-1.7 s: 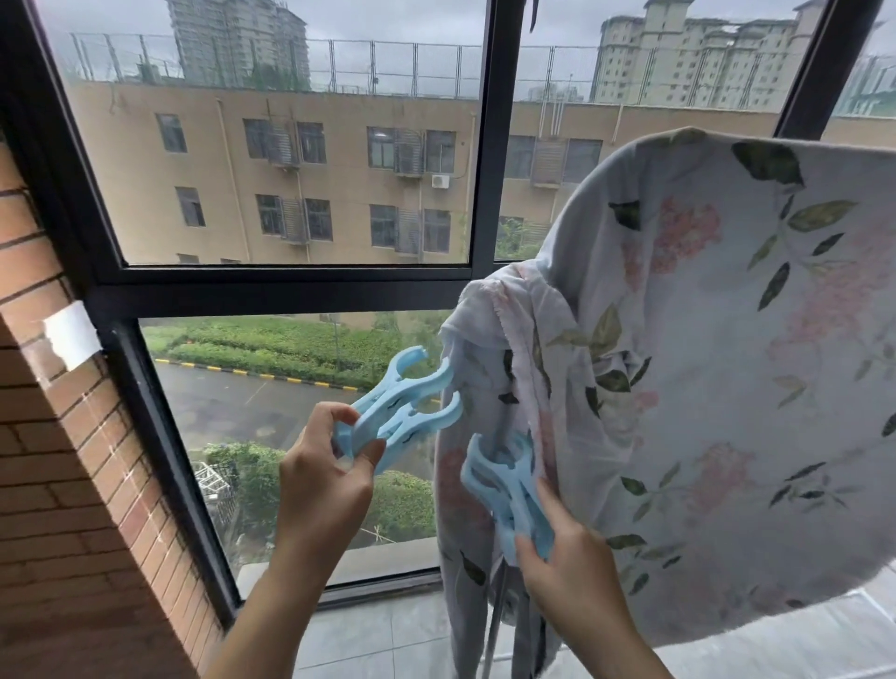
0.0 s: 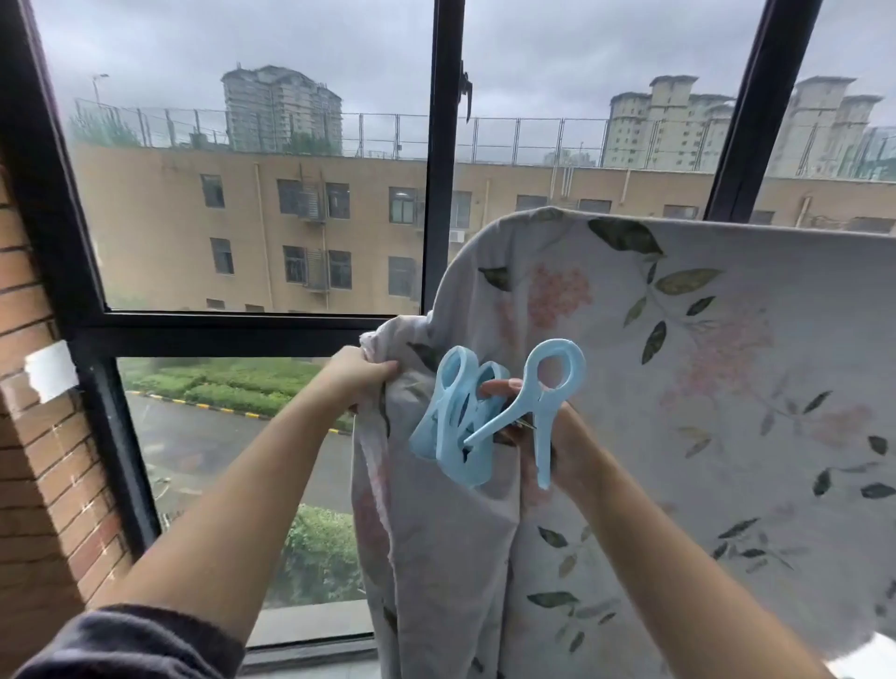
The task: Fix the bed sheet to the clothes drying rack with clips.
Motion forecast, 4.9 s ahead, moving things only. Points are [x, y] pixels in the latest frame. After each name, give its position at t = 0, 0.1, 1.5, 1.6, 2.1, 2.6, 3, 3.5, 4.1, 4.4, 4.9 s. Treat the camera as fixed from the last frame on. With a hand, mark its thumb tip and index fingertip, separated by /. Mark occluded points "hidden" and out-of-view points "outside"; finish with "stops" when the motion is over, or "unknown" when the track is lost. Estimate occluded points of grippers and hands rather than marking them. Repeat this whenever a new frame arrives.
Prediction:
white floral bed sheet: [630, 448] [622, 437] [451, 405] [462, 408] [601, 418] [692, 431] [708, 421] [661, 383] stops
large light blue plastic clip: [459, 416] [462, 405] [271, 315] [281, 319] [415, 334] [595, 344] [633, 374] [634, 431] [599, 459] [599, 458] [539, 332]
large light blue plastic clip: [540, 398] [543, 383] [301, 255] [308, 263] [450, 286] [642, 295] [679, 326] [691, 390] [678, 402] [678, 381] [724, 238]
left hand: [397, 365]/[387, 374] [347, 329]/[339, 339] [17, 254]/[27, 247] [52, 297]/[54, 294] [337, 358]/[327, 332] [392, 295]/[398, 296] [456, 280]/[461, 272] [632, 394]/[611, 382] [647, 422]/[674, 393] [649, 409]/[656, 388] [540, 286]/[562, 278]
right hand: [497, 389]/[478, 387] [501, 378]/[483, 383] [288, 268]/[278, 269] [298, 274]/[288, 277] [439, 294]/[420, 296] [630, 309]/[606, 307] [648, 341]/[642, 343] [659, 399]/[651, 392] [666, 381]/[674, 394] [680, 383]/[668, 357] [743, 227]/[737, 192]

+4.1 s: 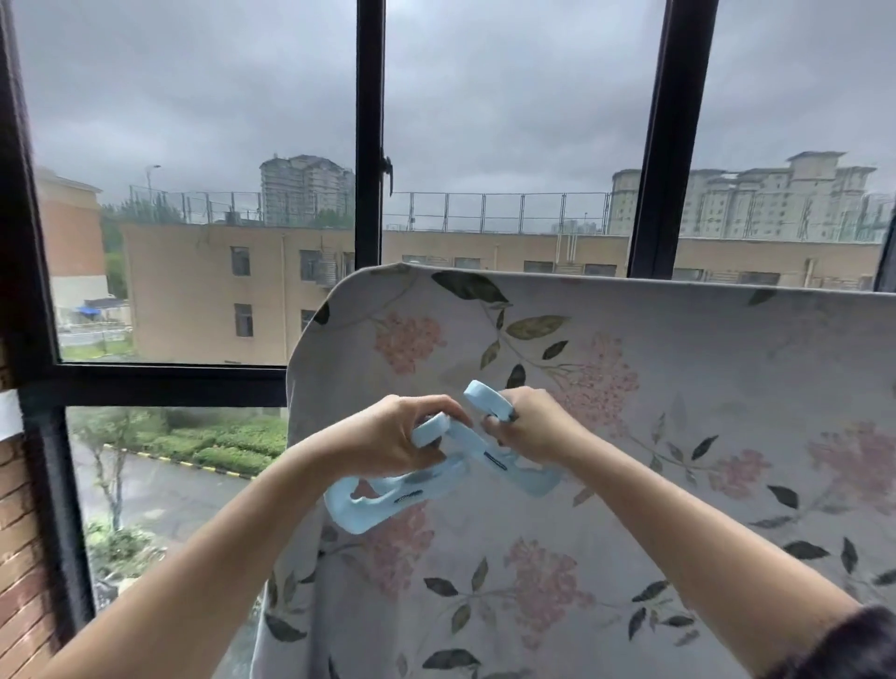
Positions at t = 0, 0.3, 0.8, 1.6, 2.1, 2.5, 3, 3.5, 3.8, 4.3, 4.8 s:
large light blue plastic clip: [392, 490] [388, 488] [363, 370] [362, 362] [366, 361] [368, 374] [507, 430] [792, 505] [799, 512] [758, 400] outside
large light blue plastic clip: [493, 438] [483, 416] [503, 284] [435, 234] [434, 243] [437, 248] [437, 248] [437, 248] [437, 248] hidden hidden
left hand: [447, 454]/[471, 426] [447, 442]/[451, 421] [366, 330]/[385, 322] [374, 314]/[361, 315] [381, 313]/[361, 315] [384, 327]/[355, 328] [485, 385]/[487, 383] [737, 458]/[744, 476] [671, 446]/[642, 427] [653, 389]/[615, 353] [804, 419]/[785, 383]
right hand: [489, 419]/[498, 431] [489, 418]/[487, 395] [518, 275]/[529, 247] [414, 230]/[418, 203] [416, 235]/[421, 202] [490, 307]/[502, 285] [581, 423]/[600, 381] [875, 564]/[788, 508] [853, 539]/[810, 519] [776, 405]/[775, 393] outside

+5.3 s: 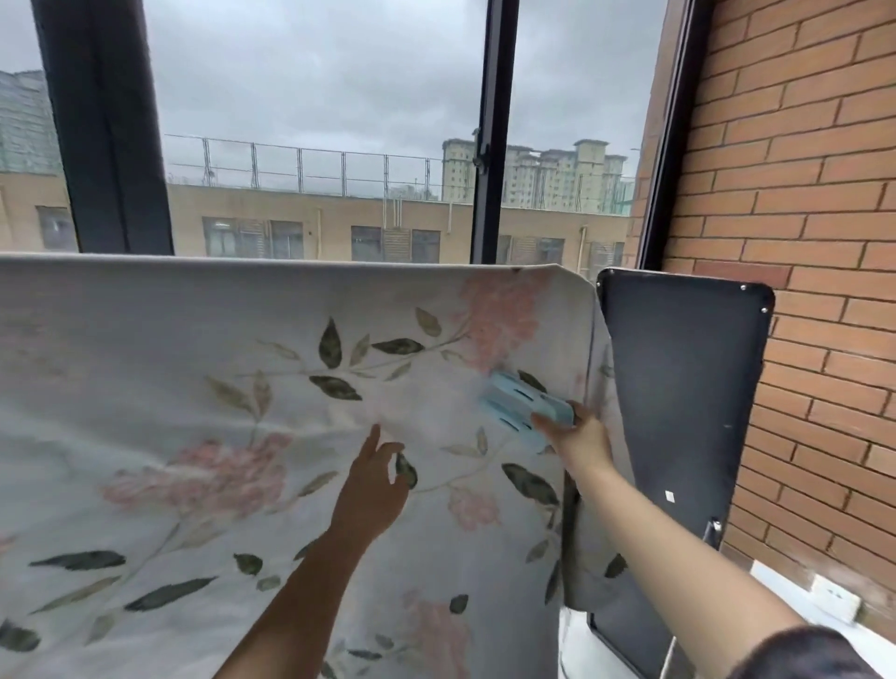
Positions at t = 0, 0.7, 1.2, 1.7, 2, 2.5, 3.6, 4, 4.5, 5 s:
white floral bed sheet: [287, 469] [287, 469] [384, 423] [384, 415] [384, 415] [400, 409] [404, 424] [447, 422] [444, 413] [452, 402]
large light blue plastic clip: [528, 405] [629, 304] [599, 228] [565, 246] stops
left hand: [400, 467]/[404, 442] [458, 302]/[453, 266] [450, 270]/[417, 293] [459, 267]/[418, 291] [463, 263]/[418, 284] [541, 278]/[502, 232] [534, 316]/[503, 278] [572, 367]/[588, 319] [595, 299]/[599, 278] [600, 297]/[604, 260]
right hand: [529, 417]/[549, 411] [628, 327]/[664, 276] [587, 209]/[577, 186] [538, 224]/[521, 200] [544, 236]/[519, 196] [562, 295]/[564, 299] [599, 406]/[593, 402] [658, 358]/[644, 361] [601, 409]/[590, 394] [619, 331]/[606, 331]

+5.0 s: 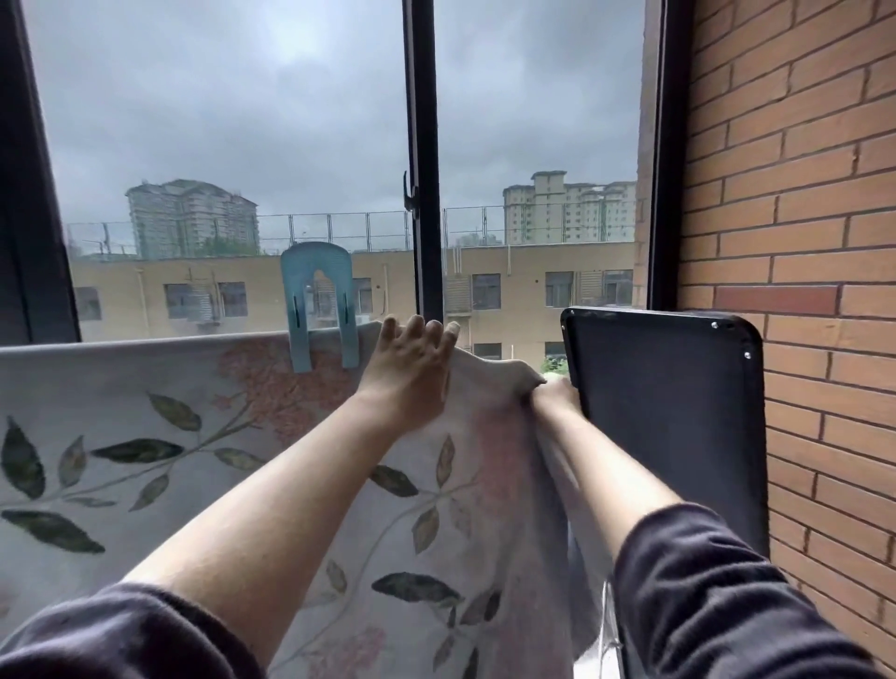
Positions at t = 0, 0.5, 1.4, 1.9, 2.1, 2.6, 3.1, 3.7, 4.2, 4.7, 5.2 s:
white floral bed sheet: [280, 497] [247, 508] [234, 575] [198, 579] [204, 574] [185, 585] [49, 630] [57, 635] outside outside outside
left hand: [448, 357]/[456, 307] [433, 372]/[455, 328] [387, 668]/[401, 619] outside/[291, 608] outside outside outside outside outside outside outside
right hand: [537, 392]/[528, 391] [481, 434]/[461, 471] [494, 662]/[503, 624] [406, 675]/[396, 594] outside outside outside outside outside outside outside

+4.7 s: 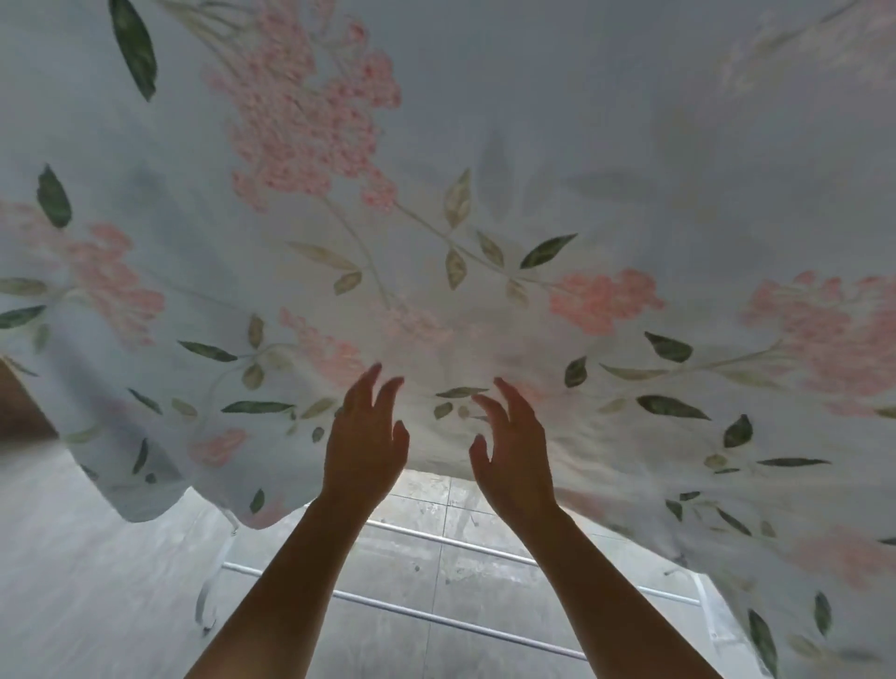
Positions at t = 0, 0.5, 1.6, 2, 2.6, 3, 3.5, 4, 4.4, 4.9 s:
white floral bed sheet: [490, 266] [437, 257] [246, 216] [190, 203] [196, 209] [127, 208] [74, 205] [112, 182] [92, 192] [15, 182]
left hand: [398, 418]/[396, 374] [327, 417]/[327, 399] outside/[2, 334] outside/[6, 308] [18, 274]/[13, 276] outside outside outside/[21, 151] outside outside
right hand: [481, 435]/[477, 393] [428, 432]/[427, 421] [70, 356]/[81, 327] outside/[28, 253] outside/[40, 281] outside outside outside outside outside

